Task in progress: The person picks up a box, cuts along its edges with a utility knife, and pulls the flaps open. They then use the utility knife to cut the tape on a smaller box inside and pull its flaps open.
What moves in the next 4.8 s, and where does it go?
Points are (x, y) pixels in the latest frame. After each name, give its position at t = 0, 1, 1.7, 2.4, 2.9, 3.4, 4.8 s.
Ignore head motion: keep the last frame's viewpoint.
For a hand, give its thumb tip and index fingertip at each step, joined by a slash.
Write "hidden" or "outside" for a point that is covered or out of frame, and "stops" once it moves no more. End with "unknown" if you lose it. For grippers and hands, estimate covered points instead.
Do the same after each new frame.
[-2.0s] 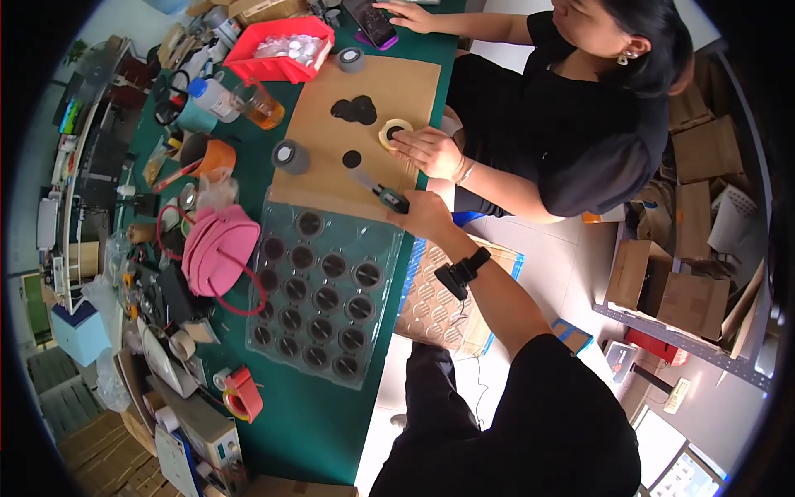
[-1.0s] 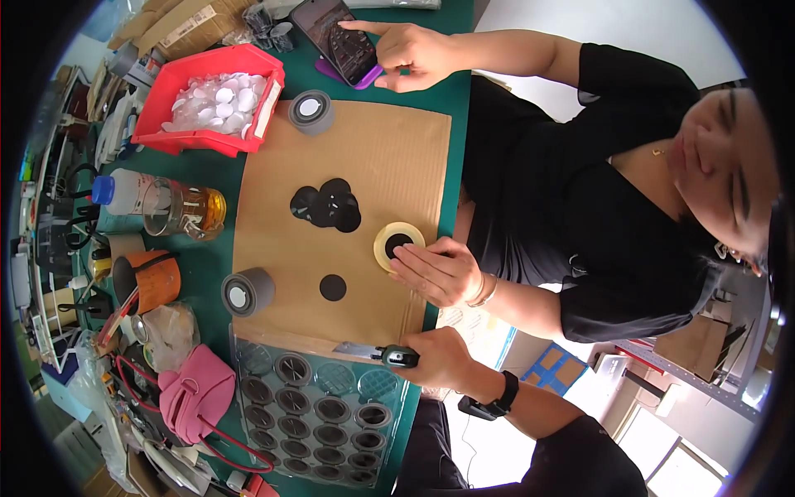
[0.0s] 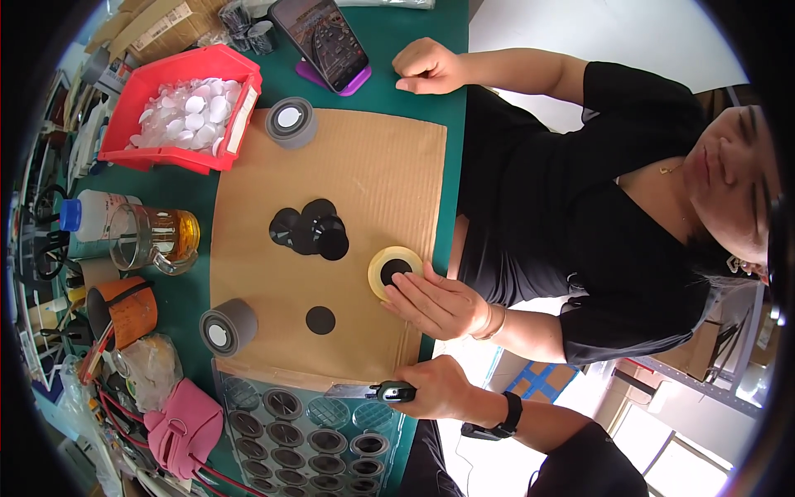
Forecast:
green and black utility knife: (383, 391) (382, 392) (380, 388) (373, 376) (364, 360) (375, 323) outside
right hand: (394, 403)/(402, 385) (393, 407)/(404, 386) (393, 400)/(397, 379) (385, 393)/(398, 376) (374, 380)/(387, 362) (377, 354)/(398, 332) outside

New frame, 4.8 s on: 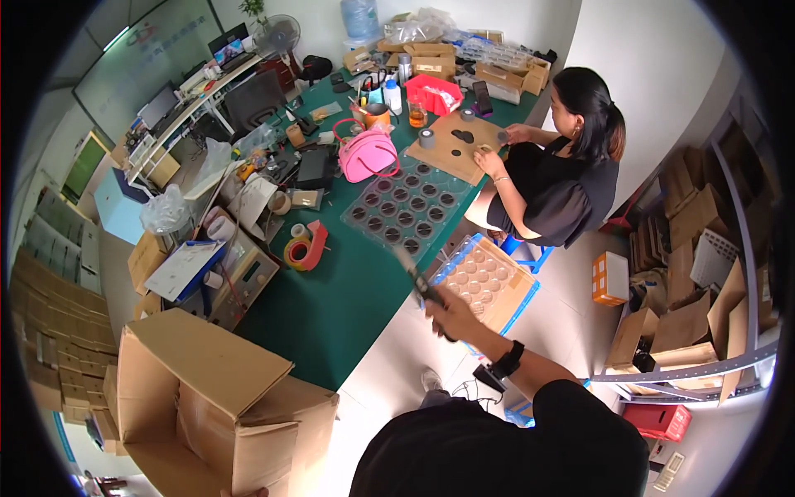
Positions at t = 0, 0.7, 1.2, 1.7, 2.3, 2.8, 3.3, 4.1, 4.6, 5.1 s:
green and black utility knife: (422, 287) (474, 175) (477, 161) (449, 206) (462, 194) (436, 189) (450, 194) (460, 197) stops
large open cardboard box: (217, 416) (223, 405) (227, 398) (234, 391) (222, 395) (216, 353) hidden hidden hidden hidden
left hand: (262, 489)/(237, 493) (257, 476)/(230, 479) (253, 478)/(214, 471) (255, 473)/(213, 462) (243, 486)/(226, 476) (261, 470)/(240, 448) unknown
right hand: (425, 305)/(422, 293) (471, 193)/(467, 178) (471, 176)/(467, 161) (447, 214)/(444, 200) (454, 211)/(456, 186) (437, 206)/(441, 188) (455, 199)/(452, 201) (465, 198)/(461, 198) stops

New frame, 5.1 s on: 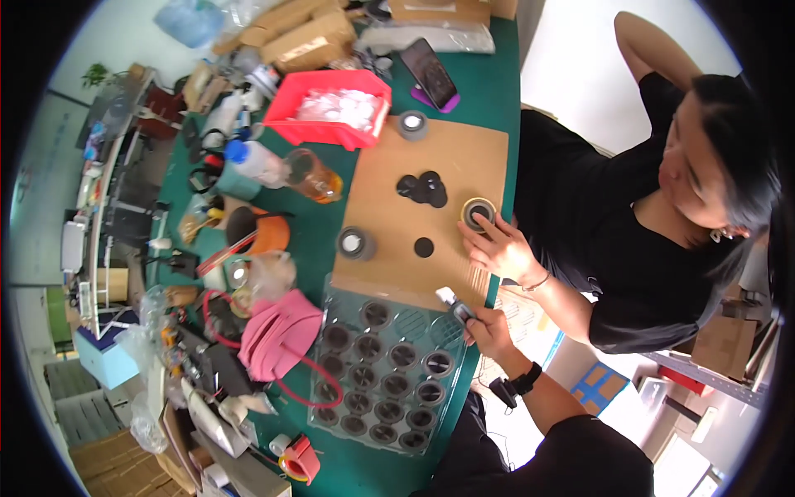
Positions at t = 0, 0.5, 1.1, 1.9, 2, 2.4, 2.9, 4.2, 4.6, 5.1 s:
green and black utility knife: (458, 311) (473, 355) outside outside outside outside outside outside stops
right hand: (467, 323)/(458, 322) (477, 372)/(468, 374) outside outside outside outside outside outside outside outside

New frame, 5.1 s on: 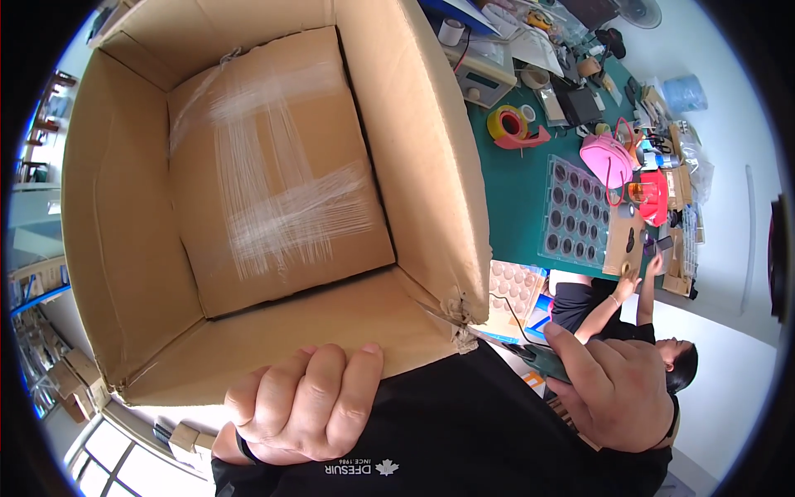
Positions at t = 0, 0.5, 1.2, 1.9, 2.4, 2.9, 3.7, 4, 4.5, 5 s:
green and black utility knife: (528, 354) (541, 359) (497, 345) (539, 365) (518, 347) (516, 343) (490, 334) (474, 333) (477, 344) (500, 331)
left hand: (350, 359)/(361, 344) (350, 352)/(362, 337) (358, 360)/(364, 348) (358, 365)/(365, 350) (359, 363)/(366, 347) (363, 366)/(371, 351) (355, 364)/(365, 350) (367, 357)/(362, 355) (354, 361)/(364, 349) (357, 365)/(367, 350)
right hand: (557, 387)/(554, 329) (568, 393)/(565, 334) (549, 380)/(540, 326) (557, 387)/(549, 337) (550, 374)/(531, 323) (531, 361)/(522, 320) (500, 336)/(509, 321) (475, 325)/(475, 311) (468, 317)/(468, 302) (455, 315)/(454, 304)

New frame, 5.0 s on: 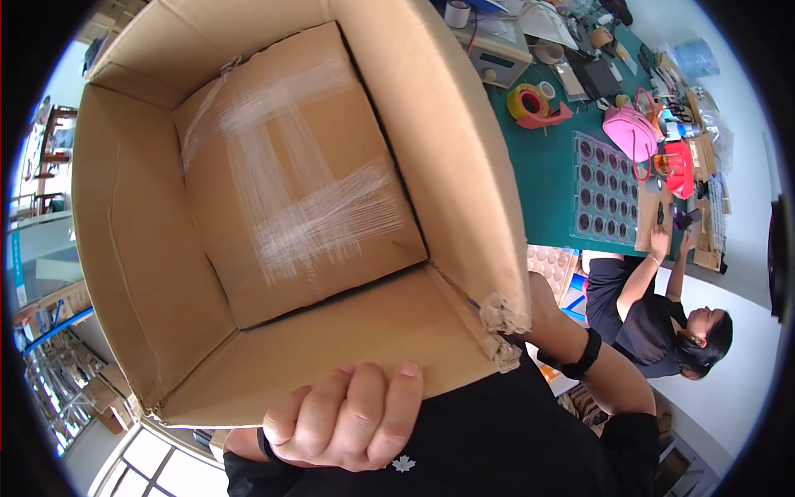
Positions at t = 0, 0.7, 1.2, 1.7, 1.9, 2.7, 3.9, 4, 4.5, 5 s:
green and black utility knife: (537, 320) (559, 303) (577, 251) (600, 242) (645, 237) (567, 350) (300, 419) (291, 407) (285, 418) (291, 456)
large open cardboard box: (301, 205) (262, 189) (225, 200) (218, 225) (230, 224) (270, 239) (211, 228) (213, 226) (206, 181) (211, 142)
left hand: (394, 374)/(404, 360) (403, 362)/(408, 349) (386, 391)/(363, 384) (148, 380)/(142, 343) (144, 394)/(139, 338) (138, 341)/(120, 292) (188, 388)/(187, 389) (185, 386)/(182, 387) (124, 145)/(105, 107) (124, 118)/(106, 110)
right hand: (491, 306)/(489, 295) (554, 313)/(555, 297) (563, 270)/(567, 247) (550, 314)/(568, 225) (569, 294)/(615, 223) (497, 362)/(544, 313) (246, 410)/(300, 400) (242, 403)/(294, 393) (218, 394)/(290, 393) (228, 385)/(294, 424)

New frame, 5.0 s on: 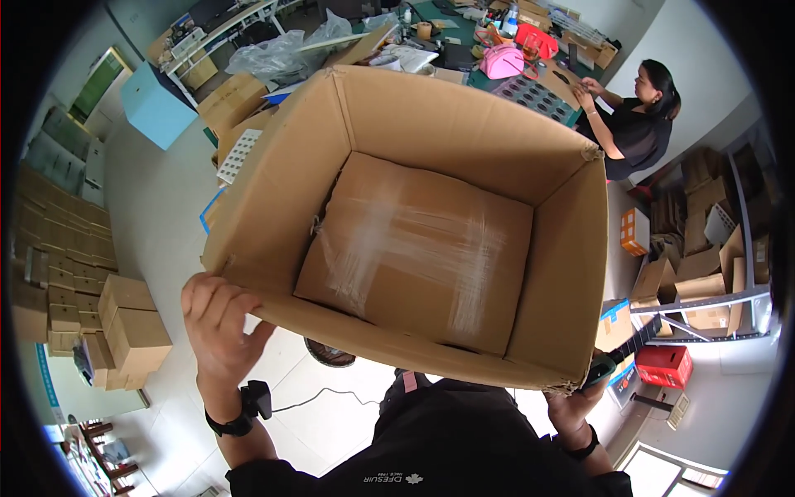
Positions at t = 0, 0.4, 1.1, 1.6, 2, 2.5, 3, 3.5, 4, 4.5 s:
green and black utility knife: (611, 358) (650, 244) (616, 156) (636, 255) (597, 385) (523, 408) (532, 433) (524, 478) (511, 439) (530, 396)
large open cardboard box: (416, 236) (457, 224) (508, 199) (487, 219) (489, 223) (522, 238) (511, 238) (511, 254) (513, 256) (552, 271)
left hand: (267, 315)/(253, 307) (433, 380)/(421, 387) (548, 362)/(536, 339) (433, 339)/(430, 314) (429, 325)/(430, 306) (424, 314)/(431, 283) (473, 360)/(485, 347) (492, 383)/(499, 365) (494, 376)/(494, 373) (507, 369)/(498, 352)
right hand: (537, 391)/(590, 347) (617, 254)/(639, 234) (598, 159)/(607, 148) (620, 253)/(630, 242) (588, 402)/(616, 369) (514, 435)/(550, 400) (524, 470)/(555, 424) outside/(559, 449) (515, 487)/(552, 430) (527, 462)/(546, 417)

